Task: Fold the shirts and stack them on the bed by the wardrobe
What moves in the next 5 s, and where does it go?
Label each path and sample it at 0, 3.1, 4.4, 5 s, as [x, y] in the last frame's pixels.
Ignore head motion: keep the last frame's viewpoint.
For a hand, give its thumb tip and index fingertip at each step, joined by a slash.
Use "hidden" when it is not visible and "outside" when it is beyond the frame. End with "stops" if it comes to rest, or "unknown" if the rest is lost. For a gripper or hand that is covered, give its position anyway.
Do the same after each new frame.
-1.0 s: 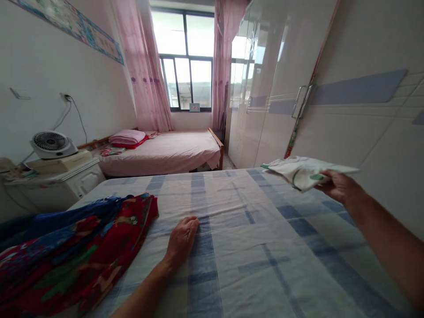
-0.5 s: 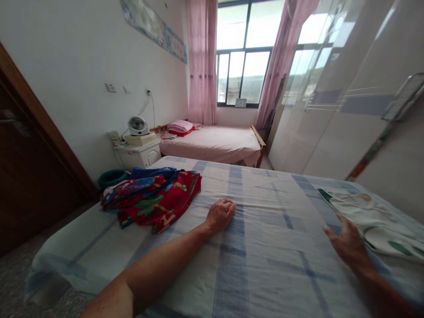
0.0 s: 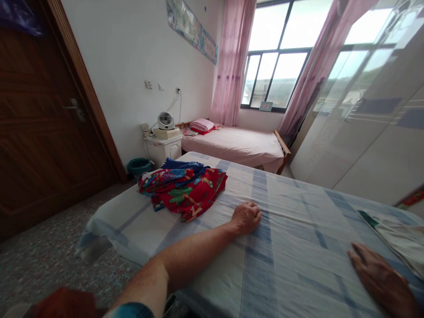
red and blue patterned shirt: [187, 188] [278, 217] [229, 216] [318, 213]
left hand: [261, 213]/[261, 217] [291, 176]/[288, 182] unknown
right hand: [353, 252]/[351, 245] [350, 254]/[345, 244] [278, 216]/[271, 208] [355, 254]/[342, 238]

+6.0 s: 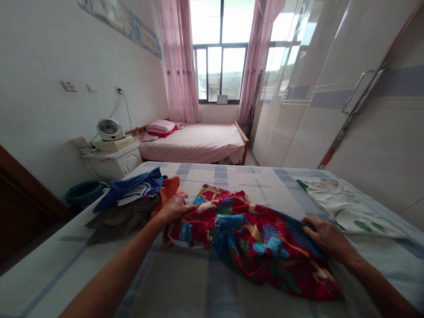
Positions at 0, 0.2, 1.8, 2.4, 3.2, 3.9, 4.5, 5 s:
red and blue patterned shirt: [248, 237] [251, 237] [246, 246] [244, 249] [242, 212] [256, 189] [249, 234] [245, 231]
left hand: [195, 207]/[190, 204] [196, 216]/[192, 217] [167, 210]/[166, 212] [196, 194]/[195, 195] [193, 256]/[206, 226] [202, 172]/[199, 179] [213, 199]/[215, 199] [211, 202]/[210, 192]
right hand: [303, 226]/[301, 227] [320, 231]/[314, 232] [346, 244]/[345, 248] [298, 205]/[294, 206] [317, 230]/[316, 230] [341, 192]/[334, 191] [284, 202]/[277, 192] [280, 196]/[286, 191]

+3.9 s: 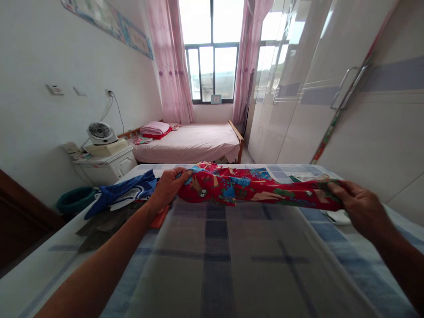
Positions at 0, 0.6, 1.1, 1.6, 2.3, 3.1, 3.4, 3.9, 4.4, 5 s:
red and blue patterned shirt: [248, 186] [244, 231] [241, 229] [241, 229] [238, 228] [239, 228] [240, 226] [241, 194] [236, 171] [242, 197]
left hand: [193, 172]/[192, 180] [207, 199]/[210, 199] [206, 202]/[205, 193] [210, 205]/[206, 192] [187, 193]/[184, 192] [186, 189]/[185, 187] [188, 186]/[184, 180] [178, 138]/[179, 134] [176, 178]/[179, 178] [183, 216]/[189, 211]
right hand: [328, 185]/[323, 185] [276, 198]/[269, 188] [274, 192]/[280, 187] [237, 192]/[238, 184] [280, 190]/[285, 192] [283, 186]/[283, 185] [278, 187]/[275, 181] [304, 148]/[302, 139] [315, 184]/[309, 172] [309, 211]/[303, 204]

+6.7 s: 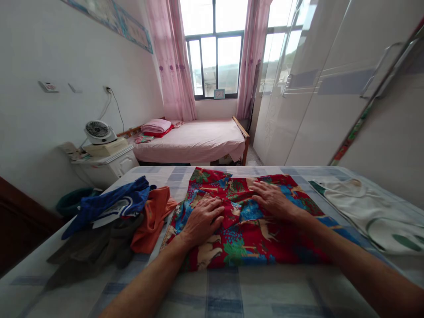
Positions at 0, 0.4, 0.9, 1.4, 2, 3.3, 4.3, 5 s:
red and blue patterned shirt: [248, 223] [248, 223] [251, 224] [254, 225] [256, 226] [246, 224] [257, 228] [252, 233]
left hand: [222, 216]/[227, 208] [223, 217]/[227, 206] [206, 203]/[204, 195] [204, 202]/[198, 205] [196, 224]/[205, 220] [208, 176]/[203, 178] [198, 209]/[205, 207] [188, 202]/[189, 200]

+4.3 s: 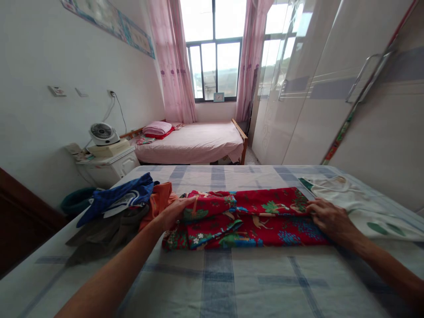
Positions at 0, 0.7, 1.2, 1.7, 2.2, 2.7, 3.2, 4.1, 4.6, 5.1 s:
red and blue patterned shirt: [248, 218] [243, 221] [245, 219] [245, 219] [245, 219] [245, 219] [246, 218] [268, 209] [277, 215] [276, 216]
left hand: [197, 200]/[203, 200] [188, 196]/[188, 194] [183, 189]/[184, 192] [201, 211]/[203, 199] [204, 219]/[207, 209] [176, 215]/[173, 222] [190, 213]/[187, 219] [264, 174]/[260, 175] [262, 215]/[258, 200] [252, 211]/[243, 196]
right hand: [313, 214]/[307, 212] [234, 204]/[229, 198] [256, 192]/[253, 188] [271, 196]/[269, 189] [267, 207]/[264, 196] [272, 211]/[270, 201] [272, 212]/[269, 203] [293, 195]/[273, 193] [299, 205]/[292, 198] [293, 202]/[288, 190]

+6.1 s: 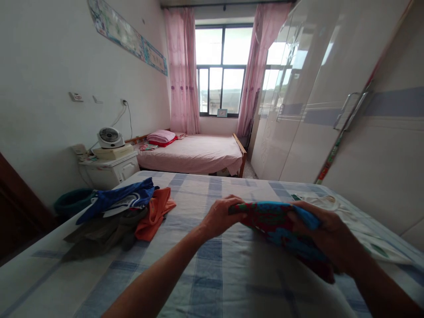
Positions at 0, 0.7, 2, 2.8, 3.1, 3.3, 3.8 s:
red and blue patterned shirt: [282, 228] [234, 196] [230, 222] [229, 222] [232, 226] stops
left hand: [246, 217]/[247, 206] [215, 193]/[221, 191] [212, 235]/[209, 223] [224, 221]/[224, 216] [224, 209]/[228, 207] [226, 210]/[229, 209] [226, 211]/[228, 211]
right hand: [290, 216]/[283, 211] [269, 204]/[266, 199] [241, 225]/[238, 218] [237, 225]/[231, 221] [237, 207]/[231, 206] [235, 210]/[231, 212] [235, 211]/[232, 210]

